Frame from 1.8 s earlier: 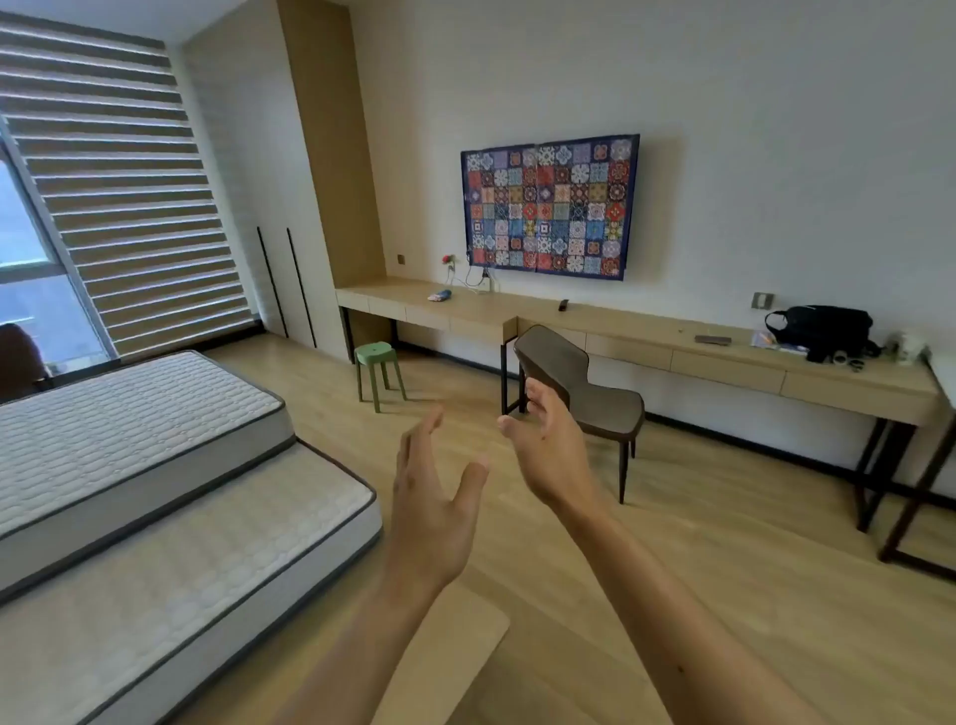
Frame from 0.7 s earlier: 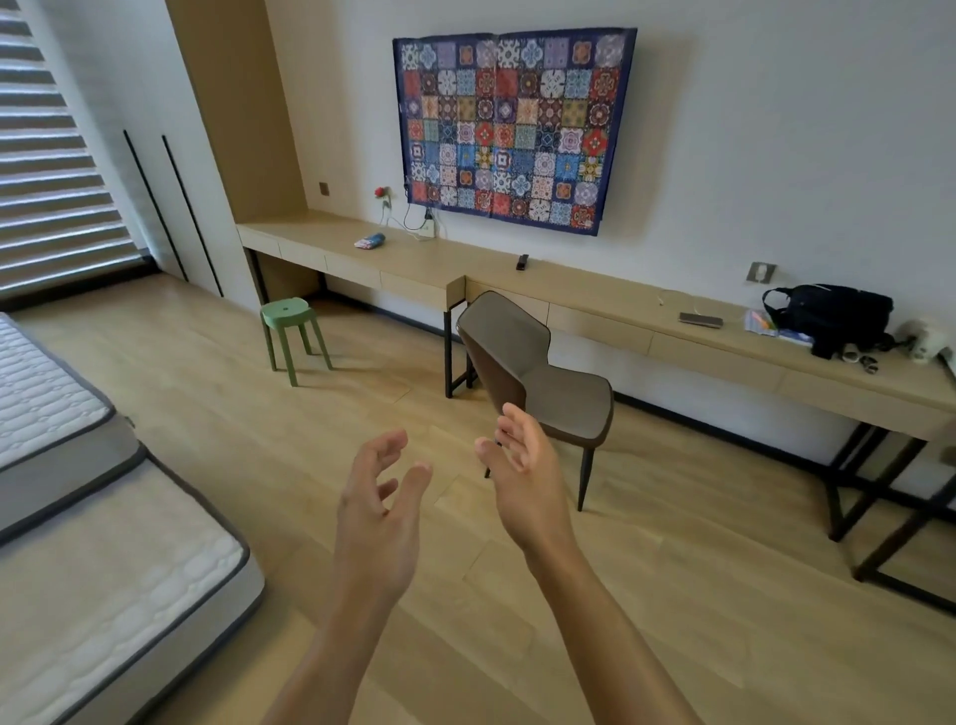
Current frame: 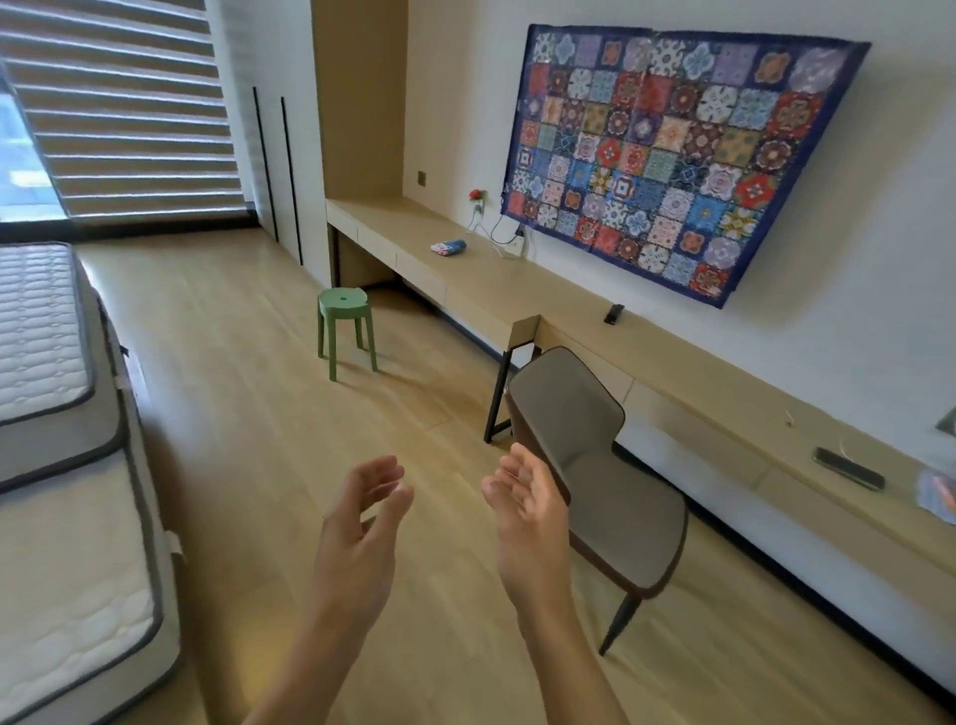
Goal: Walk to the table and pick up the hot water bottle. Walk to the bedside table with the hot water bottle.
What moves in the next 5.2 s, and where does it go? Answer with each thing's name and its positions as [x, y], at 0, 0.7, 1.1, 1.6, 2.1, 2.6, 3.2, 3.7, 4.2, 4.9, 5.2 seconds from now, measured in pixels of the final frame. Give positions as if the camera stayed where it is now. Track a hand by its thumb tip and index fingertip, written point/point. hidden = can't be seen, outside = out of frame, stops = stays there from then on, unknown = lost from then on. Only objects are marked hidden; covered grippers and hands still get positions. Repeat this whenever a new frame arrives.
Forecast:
blue hot water bottle with bear print: [448, 248] [448, 248] [448, 248] [448, 248] [448, 248] [448, 248] [449, 249] [462, 242] [496, 244] [483, 270] [457, 298]
left hand: [404, 481]/[406, 459] [401, 242]/[400, 241] [359, 194]/[360, 193] [380, 176]/[382, 178] [437, 185]/[441, 188] [451, 214]/[449, 220] [446, 248]/[440, 245] [462, 237]/[461, 239] [492, 238]/[496, 243] [496, 262]/[498, 262] [490, 282]/[491, 290]
right hand: [483, 472]/[508, 439] [432, 254]/[443, 249] [389, 210]/[394, 208] [398, 190]/[405, 190] [446, 198]/[452, 199] [458, 217]/[462, 222] [466, 230]/[470, 237] [476, 233]/[481, 241] [494, 240]/[499, 242] [478, 264]/[481, 266] [447, 292]/[448, 294]

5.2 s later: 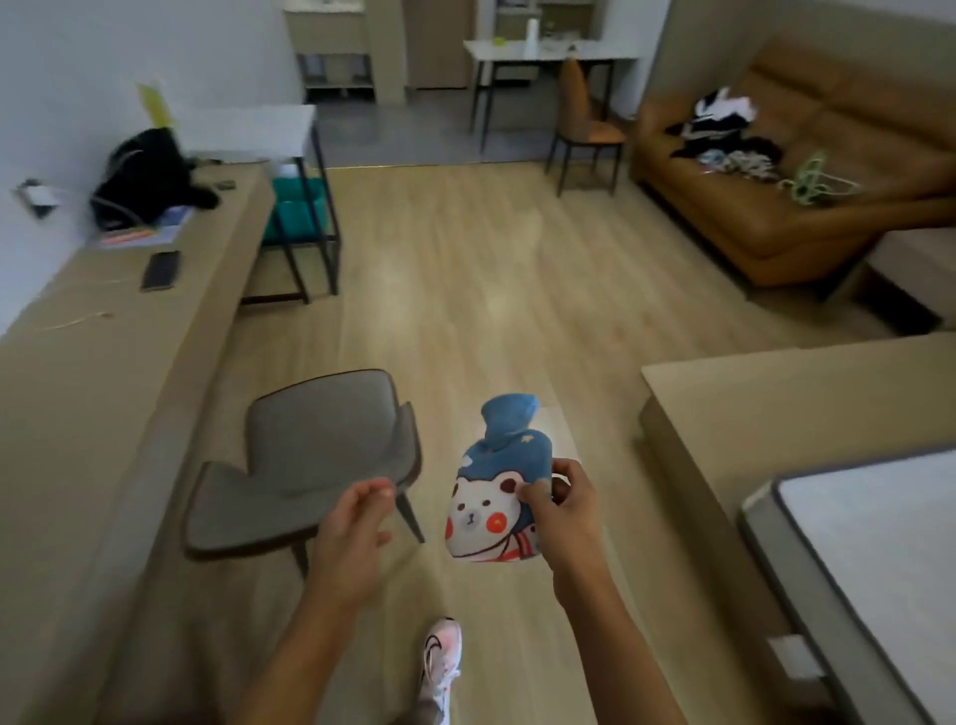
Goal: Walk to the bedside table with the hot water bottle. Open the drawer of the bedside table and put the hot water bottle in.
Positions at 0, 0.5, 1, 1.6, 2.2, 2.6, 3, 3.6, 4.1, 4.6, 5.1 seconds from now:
blue hot water bottle with bear print: [499, 484] [608, 327] [667, 229] [660, 153] [719, 128] [801, 136] [908, 133] outside outside outside outside
left hand: [391, 493]/[396, 488] [542, 311]/[549, 312] [613, 207]/[611, 214] [617, 133]/[619, 136] [698, 98]/[696, 104] [783, 114]/[785, 117] [897, 113]/[901, 115] outside outside outside [953, 239]/[944, 244]
right hand: [526, 484]/[530, 469] [627, 321]/[635, 315] [683, 223]/[688, 220] [670, 150]/[676, 143] [728, 126]/[735, 121] [809, 137]/[817, 134] [912, 139]/[921, 134] outside outside outside outside

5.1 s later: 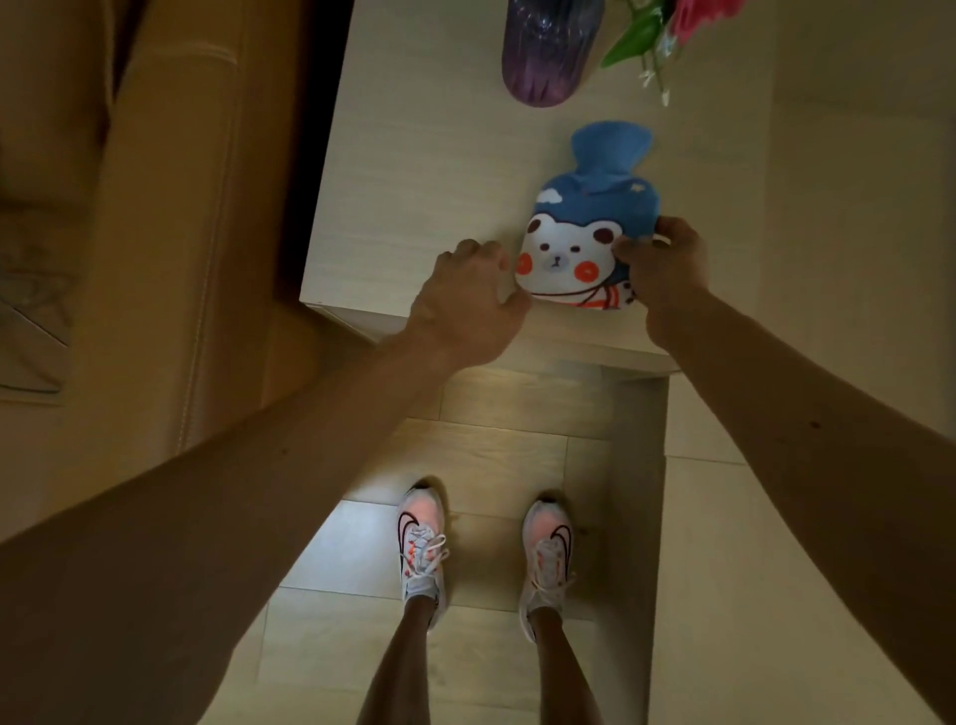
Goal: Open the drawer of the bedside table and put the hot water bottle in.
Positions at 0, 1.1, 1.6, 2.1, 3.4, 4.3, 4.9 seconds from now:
blue hot water bottle with bear print: [589, 224] [585, 249] [585, 249] [585, 249] [718, 386] [600, 435] [587, 426]
light wooden drawer: hidden [521, 339] [514, 386] [509, 502] stops
left hand: [531, 295]/[505, 280] [506, 365]/[500, 286] [521, 351]/[505, 279] [519, 355]/[502, 284] [550, 346]/[556, 339] [581, 459]/[579, 439] [613, 468]/[583, 428]
right hand: [619, 243]/[638, 225] [597, 354]/[542, 342] [594, 403]/[551, 377] [523, 501]/[499, 497] [740, 370]/[774, 308] [612, 444]/[613, 380] [595, 467]/[593, 409]

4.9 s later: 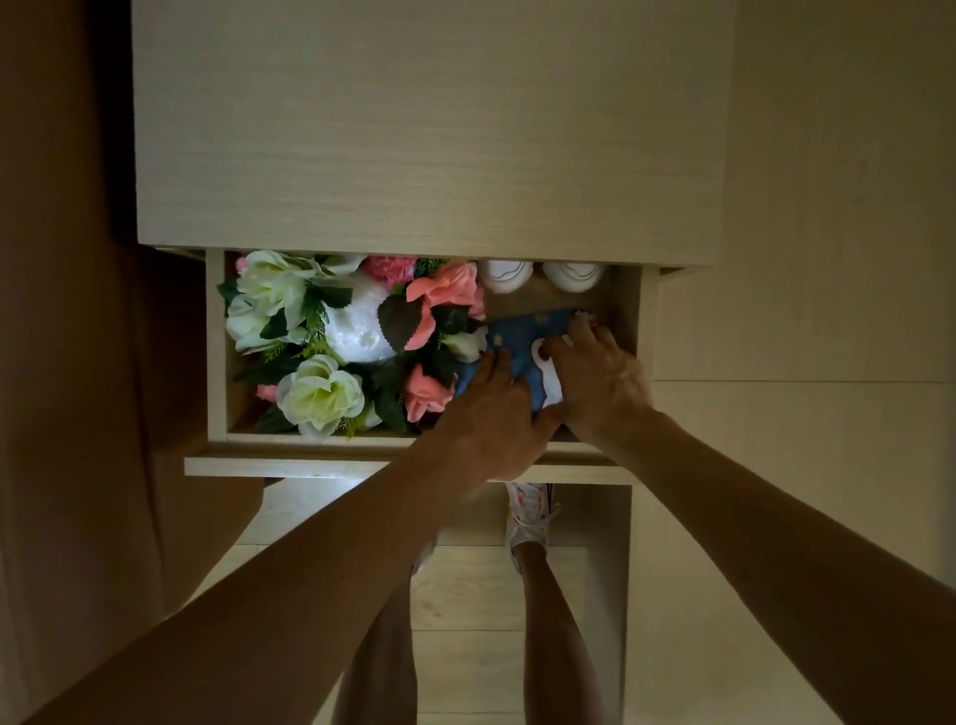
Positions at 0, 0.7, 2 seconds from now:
light wooden drawer: [418, 456] [425, 460] [414, 275]
left hand: [555, 405]/[526, 361] [339, 439]/[310, 456] [217, 218]/[310, 254]
right hand: [544, 403]/[540, 337] [490, 482]/[506, 480] [501, 265]/[530, 248]

